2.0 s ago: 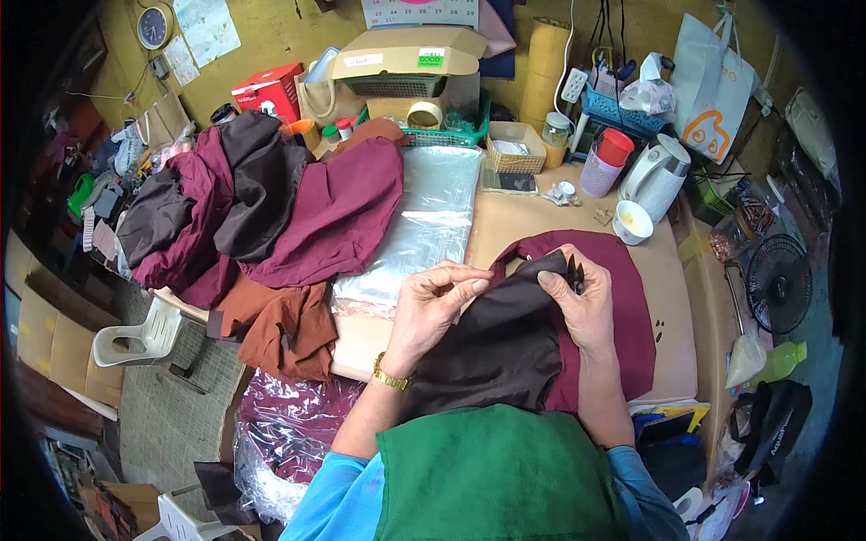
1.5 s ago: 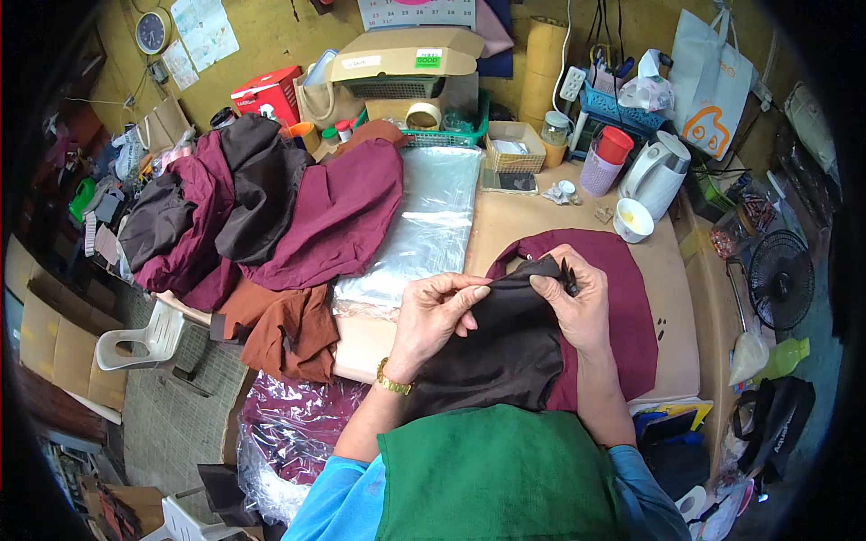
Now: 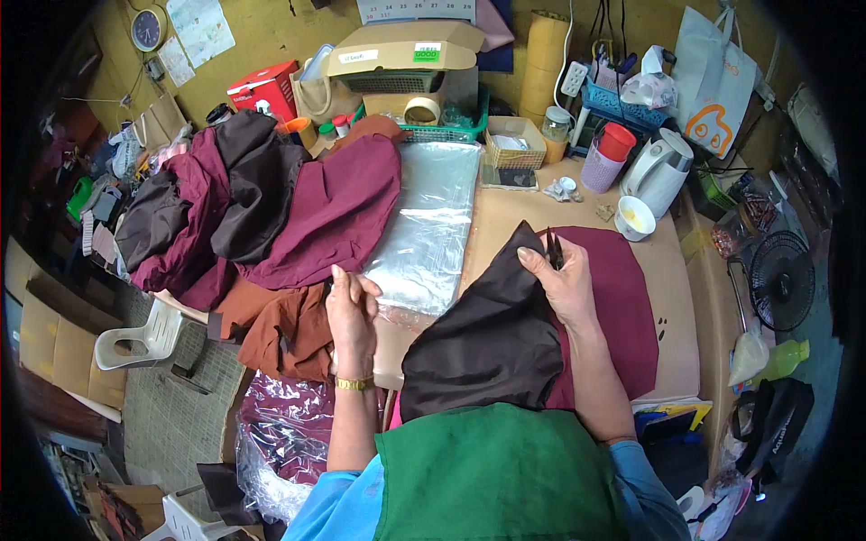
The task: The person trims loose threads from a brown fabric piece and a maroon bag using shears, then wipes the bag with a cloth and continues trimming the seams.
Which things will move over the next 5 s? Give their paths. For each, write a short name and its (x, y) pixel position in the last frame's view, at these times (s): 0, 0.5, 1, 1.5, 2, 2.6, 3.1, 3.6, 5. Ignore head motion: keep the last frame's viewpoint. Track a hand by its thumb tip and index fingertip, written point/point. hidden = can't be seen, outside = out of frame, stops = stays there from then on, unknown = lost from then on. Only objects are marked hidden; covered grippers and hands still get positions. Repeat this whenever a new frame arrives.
black thread snips: (555, 250) (559, 257) (563, 255) (570, 254) (560, 262) (569, 259) (603, 229) (619, 228) (504, 307)
left hand: (334, 265)/(369, 272) (455, 289)/(455, 283) (446, 292)/(443, 269) (417, 273)/(419, 303) (486, 286)/(483, 281) (406, 258)/(415, 293) (413, 316)/(413, 325) (413, 334)/(415, 314) (293, 321)/(312, 353)
right hand: (521, 244)/(529, 258) (526, 250)/(544, 270) (529, 246)/(535, 258) (536, 245)/(549, 264) (524, 257)/(540, 273) (532, 253)/(562, 276) (576, 218)/(583, 226) (594, 211)/(605, 230) (485, 313)/(495, 314)

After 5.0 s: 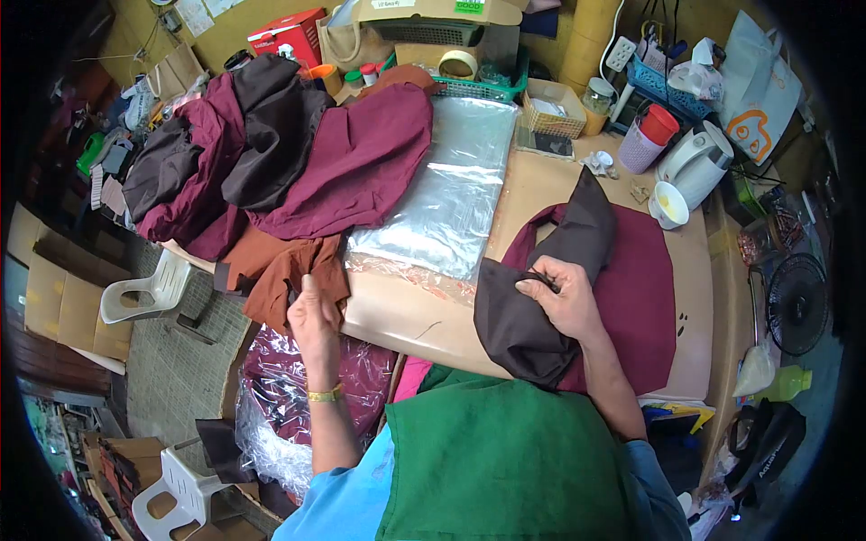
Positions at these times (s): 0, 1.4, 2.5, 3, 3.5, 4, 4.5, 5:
maroon bag with dark brown lining: (579, 291) (547, 290) (568, 303) (569, 296) (585, 294) (571, 304) stops
black thread snips: (541, 280) (612, 253) (597, 202) stops
left hand: (304, 276)/(323, 312) (371, 301)/(355, 328) (529, 225)/(518, 201) (483, 244)/(482, 227) (510, 284)/(497, 287) (384, 276)/(379, 300) (395, 308)/(391, 307) (393, 306)/(387, 309)
right hand: (516, 283)/(527, 286) (600, 236)/(603, 261) (558, 197)/(551, 179) (545, 263)/(549, 262) (639, 234)/(632, 229) (624, 254)/(618, 255) (626, 263)/(629, 252) (649, 256)/(643, 261)

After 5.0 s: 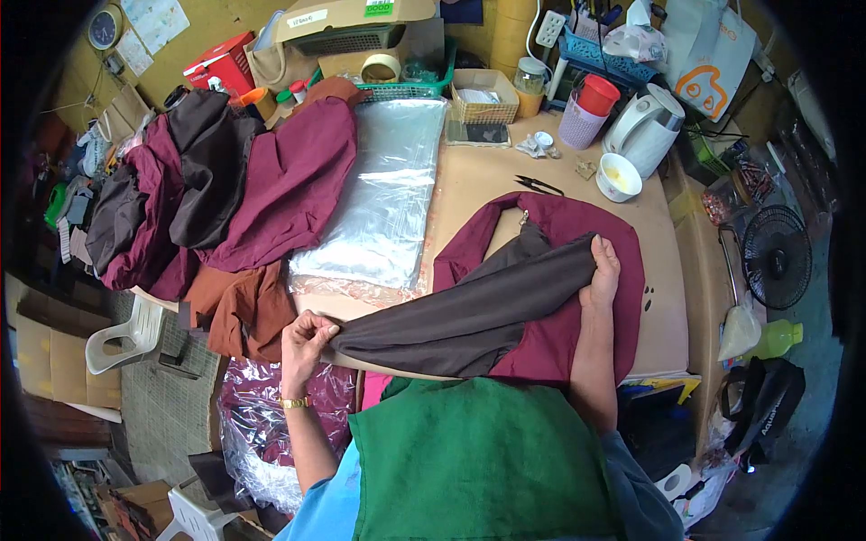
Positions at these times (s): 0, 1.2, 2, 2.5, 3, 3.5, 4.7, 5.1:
maroon bag with dark brown lining: (514, 295) (493, 290) (528, 288) (542, 293) (482, 281) (434, 255) (444, 274) (445, 272)
left hand: (335, 324)/(330, 328) (366, 308)/(363, 298) (373, 276)/(375, 264) (434, 304)/(438, 274) (379, 235)/(395, 217) (515, 271)/(534, 254) (459, 297)/(442, 281) (447, 285)/(439, 280)
right hand: (597, 234)/(592, 240) (544, 279)/(566, 247) (612, 266)/(603, 235) (614, 312)/(612, 289) (518, 311)/(511, 268) (606, 329)/(616, 307) (583, 291)/(570, 271) (573, 294)/(562, 278)

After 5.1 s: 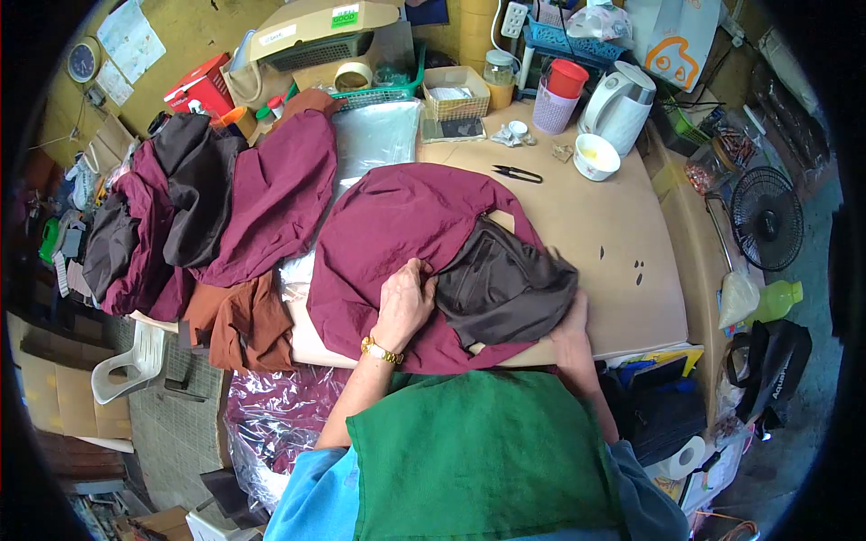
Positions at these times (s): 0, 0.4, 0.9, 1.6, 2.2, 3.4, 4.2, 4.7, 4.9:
maroon bag with dark brown lining: (430, 265) (433, 266) (405, 287) (472, 267) (478, 250) (545, 275) (567, 243) (453, 256) (444, 241)
left hand: (433, 277)/(425, 272) (492, 282)/(487, 273) (463, 256)/(456, 252) (530, 321)/(547, 309) (576, 308)/(584, 295) (443, 287)/(441, 270) (441, 323)/(444, 317) (350, 197)/(370, 176) (345, 151)/(337, 131)
right hand: (561, 275)/(547, 260) (473, 289)/(467, 279) (448, 235)/(426, 233) (461, 270)/(450, 250) (472, 266)/(472, 255) (538, 226)/(537, 210) (562, 207)/(562, 188) (475, 252)/(471, 226) (490, 257)/(487, 229)

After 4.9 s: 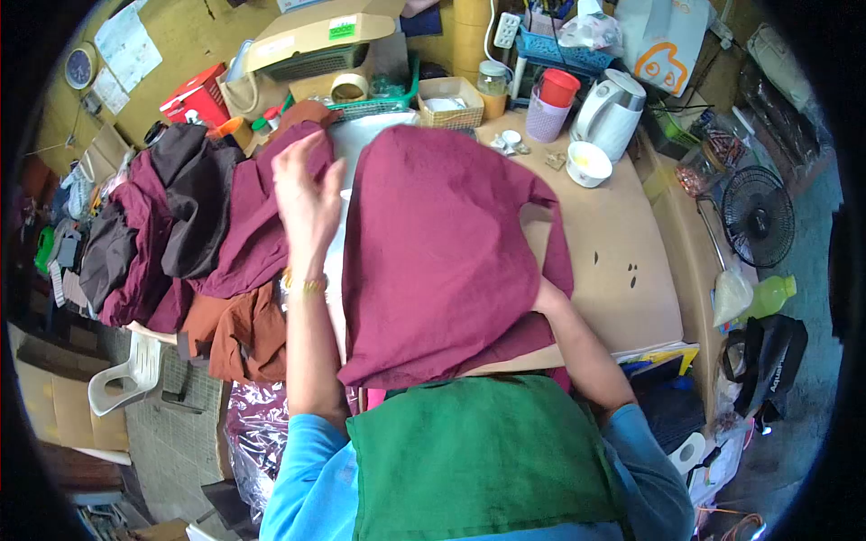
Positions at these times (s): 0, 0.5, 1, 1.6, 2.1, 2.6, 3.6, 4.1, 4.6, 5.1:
maroon bag with dark brown lining: (444, 250) (512, 163) (545, 203) (443, 236) (422, 241) (436, 242) (454, 242) (466, 178) (479, 250) (463, 254)
left hand: (348, 163)/(339, 143) (403, 260)/(367, 197) (482, 263)/(491, 252) (388, 299)/(377, 277) (470, 279)/(470, 277) (385, 249)/(382, 228) (491, 306)/(480, 273) (343, 195)/(380, 167) (377, 366)/(394, 364) (460, 309)/(465, 288)
right hand: (488, 265)/(485, 238) (501, 220)/(516, 179) (509, 254)/(516, 220) (497, 310)/(498, 307) (511, 291)/(528, 248) (545, 281)/(554, 249) (553, 272)/(554, 247) (502, 294)/(517, 240) (481, 313)/(491, 273) (487, 323)/(485, 296)

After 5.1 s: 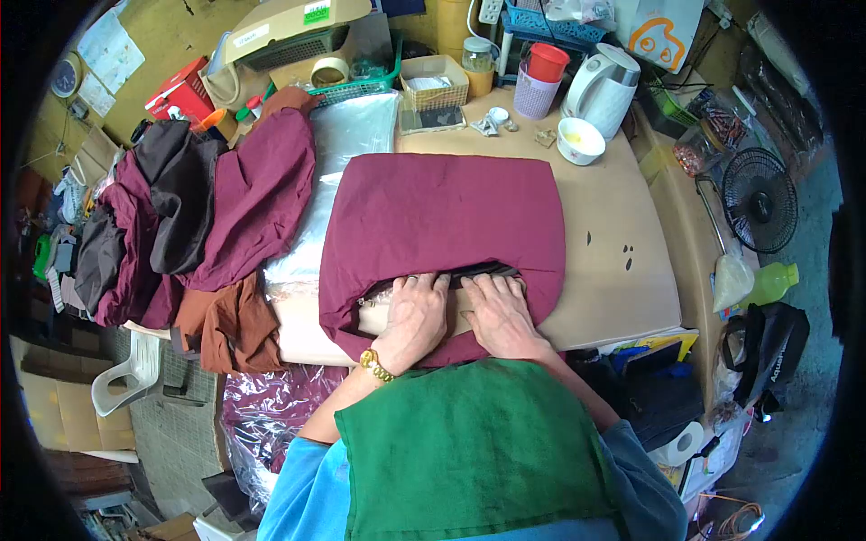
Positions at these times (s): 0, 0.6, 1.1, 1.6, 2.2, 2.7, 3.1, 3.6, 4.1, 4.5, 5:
maroon bag with dark brown lining: (444, 237) (441, 229) (447, 221) (477, 216) (492, 235) (493, 237) (453, 237) (460, 248) (451, 228) (445, 232) (439, 227)
left hand: (442, 295)/(446, 273) (454, 259)/(452, 250) (464, 230)/(463, 217) (379, 285)/(374, 281) (416, 315)/(404, 307) (410, 313)/(398, 307) (351, 321)/(336, 319) (352, 195)/(349, 186) (335, 165)/(324, 154) (396, 304)/(385, 233) (428, 317)/(416, 295)
right hand: (472, 308)/(470, 281) (453, 321)/(449, 287) (452, 321)/(448, 281) (524, 252)/(527, 242) (438, 300)/(439, 300) (440, 296)/(450, 299) (572, 272)/(582, 275) (532, 161)/(533, 157) (555, 150)/(558, 142) (494, 307)/(491, 241) (470, 307)/(479, 293)

